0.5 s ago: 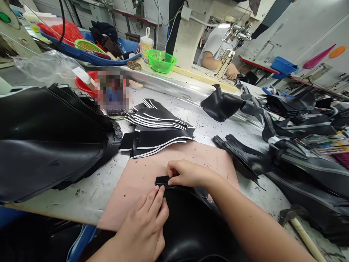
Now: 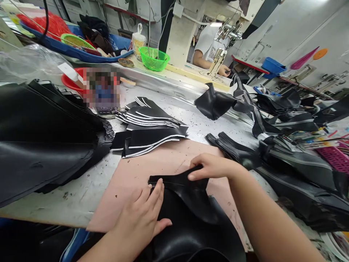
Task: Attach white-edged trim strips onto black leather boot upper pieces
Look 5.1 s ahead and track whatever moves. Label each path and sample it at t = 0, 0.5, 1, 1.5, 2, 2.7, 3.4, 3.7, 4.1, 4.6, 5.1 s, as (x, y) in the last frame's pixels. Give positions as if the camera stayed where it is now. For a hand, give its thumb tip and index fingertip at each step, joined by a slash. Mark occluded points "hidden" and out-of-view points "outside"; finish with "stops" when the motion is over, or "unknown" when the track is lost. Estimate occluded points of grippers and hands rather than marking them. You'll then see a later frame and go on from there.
large black leather boot upper panel: (188, 233) (199, 228) (208, 227) (213, 223) (215, 219) (217, 218) (206, 221) (184, 221) (170, 213) stops
curved black leather piece: (188, 189) (188, 178) (187, 176) (187, 175) (188, 175) (187, 174) (186, 172) (184, 179) (194, 167) (195, 172) (195, 172)
white-edged black trim strip: (150, 140) (150, 140) (150, 140) (150, 140) (150, 140) (150, 140) (150, 140) (150, 140) (147, 141) (163, 145) (171, 149)
left hand: (170, 216)/(164, 187) (172, 216)/(168, 186) (186, 225)/(180, 185) (193, 223)/(188, 188) (198, 224)/(196, 188) (204, 225)/(203, 192) (199, 208)/(199, 188) (152, 201)/(158, 191) (131, 143)/(127, 142) (145, 156)/(139, 158) (152, 161)/(145, 164)
right hand: (187, 182)/(191, 177) (199, 179)/(194, 159) (199, 178)/(194, 165) (200, 176)/(198, 165) (210, 180)/(213, 175) (214, 191)/(215, 188) (207, 201)/(200, 188) (211, 204)/(199, 198) (151, 174)/(149, 177) (142, 163)/(139, 170) (148, 169)/(149, 175)

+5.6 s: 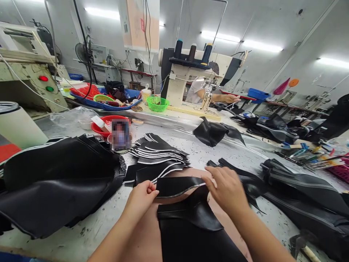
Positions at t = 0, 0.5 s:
right hand: (207, 175)/(208, 174) (211, 240)/(198, 238)

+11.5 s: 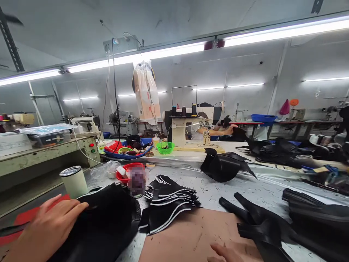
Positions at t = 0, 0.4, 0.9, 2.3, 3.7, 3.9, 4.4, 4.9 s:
large black leather boot upper panel: (127, 241) outside outside outside hidden outside outside outside
curved black leather piece: (264, 237) (264, 237) (264, 237) (264, 237) (259, 226) (239, 232) outside outside

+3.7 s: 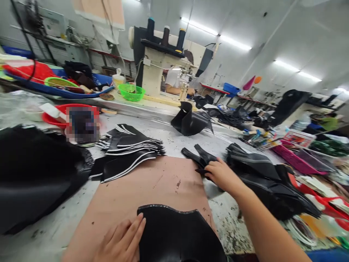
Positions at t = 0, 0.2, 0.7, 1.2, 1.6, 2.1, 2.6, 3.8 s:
large black leather boot upper panel: hidden (173, 238) (167, 242) (169, 245) (173, 245) (177, 247) (183, 243) (192, 238)
curved black leather piece: (207, 171) (194, 179) (169, 207) (170, 208) (173, 207) (174, 203) (175, 193) (176, 190)
right hand: (207, 173)/(202, 171) (195, 179)/(190, 182) (143, 206)/(147, 207) (143, 205)/(147, 206) (153, 203)/(154, 198) (177, 184)/(182, 191) (183, 200)/(174, 182) (197, 203)/(198, 195)

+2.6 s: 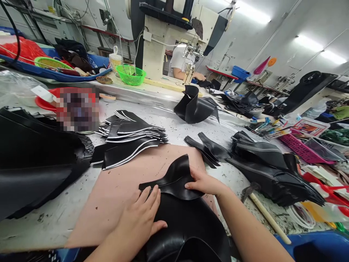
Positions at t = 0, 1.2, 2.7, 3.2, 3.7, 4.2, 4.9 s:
large black leather boot upper panel: (185, 227) (194, 222) (147, 216) stops
curved black leather piece: (177, 180) (178, 177) (166, 182) stops
white-edged black trim strip: (127, 153) (127, 153) (131, 158) (130, 163) (126, 159) (126, 159) (135, 159)
left hand: (165, 222)/(161, 191) (184, 231)/(182, 192) (117, 163)/(122, 161) (122, 180)/(119, 176) (113, 180)/(110, 176) (112, 178)/(109, 175) (108, 178)/(112, 171)
right hand: (185, 187)/(177, 170) (200, 189)/(200, 182) (126, 187)/(125, 189) (127, 186)/(122, 195) (114, 181)/(114, 190) (116, 179)/(115, 188) (223, 147)/(224, 149)

